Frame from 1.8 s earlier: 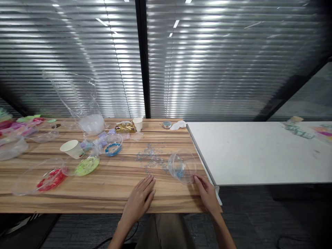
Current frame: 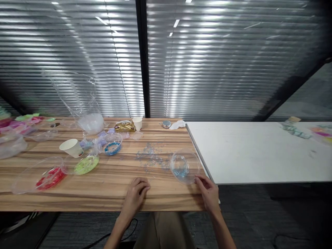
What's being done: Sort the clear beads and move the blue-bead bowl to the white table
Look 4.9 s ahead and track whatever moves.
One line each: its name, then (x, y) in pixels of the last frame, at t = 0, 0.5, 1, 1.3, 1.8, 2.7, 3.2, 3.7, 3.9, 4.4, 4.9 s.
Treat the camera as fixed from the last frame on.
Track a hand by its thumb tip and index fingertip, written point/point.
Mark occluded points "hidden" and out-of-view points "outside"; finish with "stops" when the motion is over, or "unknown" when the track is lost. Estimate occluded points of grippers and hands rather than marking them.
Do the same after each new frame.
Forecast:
left hand: (148, 186)/(150, 189) (150, 180)/(150, 179) (151, 180)/(153, 180) (149, 185)/(150, 179) (151, 178)/(153, 181) (155, 172)/(156, 176) (178, 175)/(179, 173) (146, 173)/(149, 172) (145, 173)/(150, 171) (142, 172)/(146, 171) (147, 172)/(149, 174)

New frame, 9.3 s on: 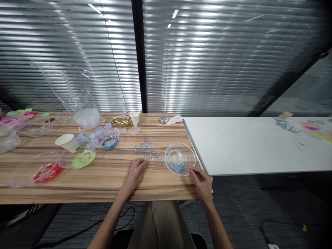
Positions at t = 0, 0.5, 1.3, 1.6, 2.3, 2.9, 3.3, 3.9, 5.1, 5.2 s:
clear plastic bowl with light blue beads: (180, 160) (179, 160) (186, 165) (188, 213) (159, 225) (159, 227) (165, 229) (190, 175) (185, 160) (185, 160)
left hand: (143, 168)/(149, 163) (141, 172)/(151, 165) (144, 180)/(150, 176) (148, 185)/(152, 182) (152, 195)/(157, 190) (161, 194)/(166, 192) (162, 173)/(164, 170) (158, 173)/(165, 168) (159, 170)/(160, 157) (159, 170)/(160, 157)
right hand: (190, 171)/(189, 169) (191, 171)/(189, 169) (198, 176)/(197, 176) (208, 207)/(206, 210) (177, 219)/(175, 219) (178, 223)/(175, 224) (187, 230)/(186, 233) (206, 185)/(206, 185) (165, 175)/(160, 170) (164, 175)/(160, 170)

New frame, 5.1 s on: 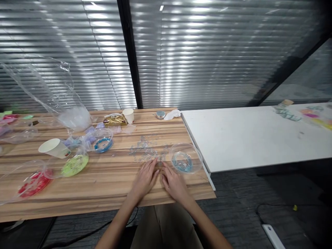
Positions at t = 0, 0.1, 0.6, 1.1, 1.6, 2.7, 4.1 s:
left hand: (158, 172)/(158, 158) (158, 172)/(158, 158) (157, 172)/(159, 159) (155, 171)/(157, 159) (156, 171)/(161, 162) (144, 172)/(147, 164) (148, 174)/(150, 167)
right hand: (164, 177)/(160, 171) (164, 176)/(160, 171) (164, 181)/(158, 175) (167, 184)/(160, 178) (168, 184)/(162, 178) (152, 186)/(144, 179) (158, 184)/(150, 179)

